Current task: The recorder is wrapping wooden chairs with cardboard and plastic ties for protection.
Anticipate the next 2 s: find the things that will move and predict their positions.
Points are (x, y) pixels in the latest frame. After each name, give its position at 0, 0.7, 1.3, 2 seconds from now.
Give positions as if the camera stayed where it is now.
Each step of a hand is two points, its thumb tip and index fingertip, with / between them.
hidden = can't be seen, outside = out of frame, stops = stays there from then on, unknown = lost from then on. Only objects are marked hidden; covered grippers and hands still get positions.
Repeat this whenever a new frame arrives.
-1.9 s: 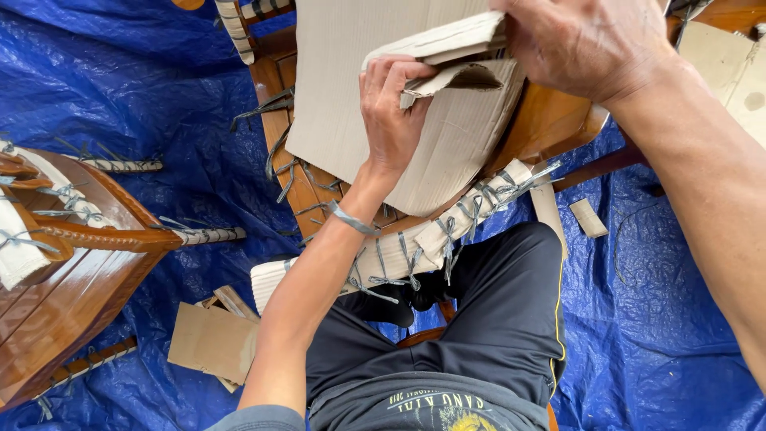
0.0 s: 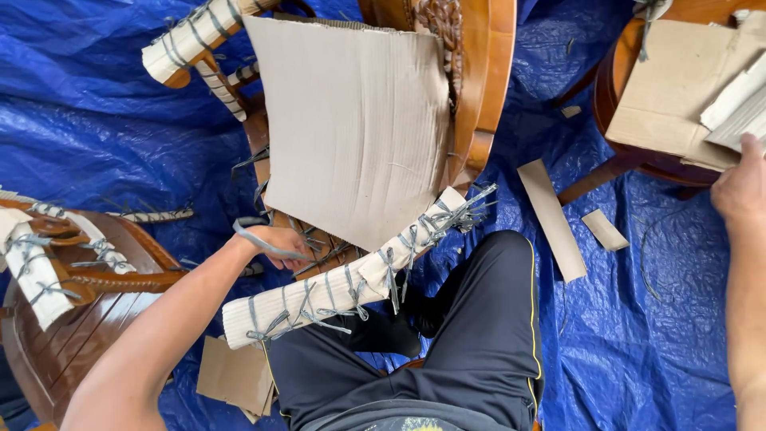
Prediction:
large pale cardboard sheet: (353, 132) (353, 132) (319, 169) (309, 171)
bundle of folded cardboard strips: (742, 110) (643, 154) hidden hidden
left hand: (305, 257)/(305, 263) (282, 240)/(293, 224) (308, 260)/(290, 239) (311, 269)/(294, 248)
right hand: (748, 160)/(749, 141) (384, 163)/(405, 130) (402, 133)/(434, 120) (397, 151)/(411, 155)

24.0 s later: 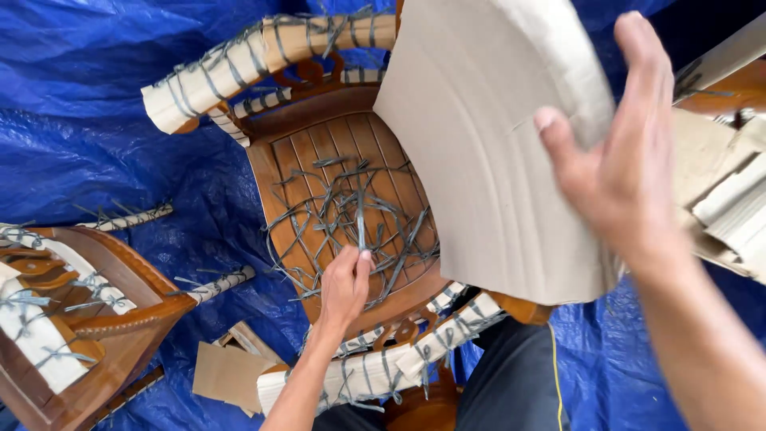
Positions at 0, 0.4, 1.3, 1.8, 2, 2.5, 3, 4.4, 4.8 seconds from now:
large pale cardboard sheet: (503, 150) (571, 78) (543, 37) (520, 45) (514, 56) (491, 100) (512, 158) (537, 183) (531, 190)
grey plastic tie: (360, 225) (570, 289) (596, 178) outside outside hidden hidden hidden hidden
left hand: (366, 253)/(365, 266) (564, 273)/(547, 272) (615, 202)/(549, 114) (614, 195)/(549, 116) (612, 195)/(552, 117) (554, 142)/(500, 121) (444, 159)/(440, 163) (448, 182)/(450, 179) (448, 182)/(449, 177)
right hand: (543, 119)/(612, 39) (593, 284)/(569, 279) (595, 242)/(600, 217) (591, 28)/outside outside (492, 3)/(483, 27) (489, 93)/(468, 116) (581, 150)/(560, 162) (591, 161)/(570, 170)

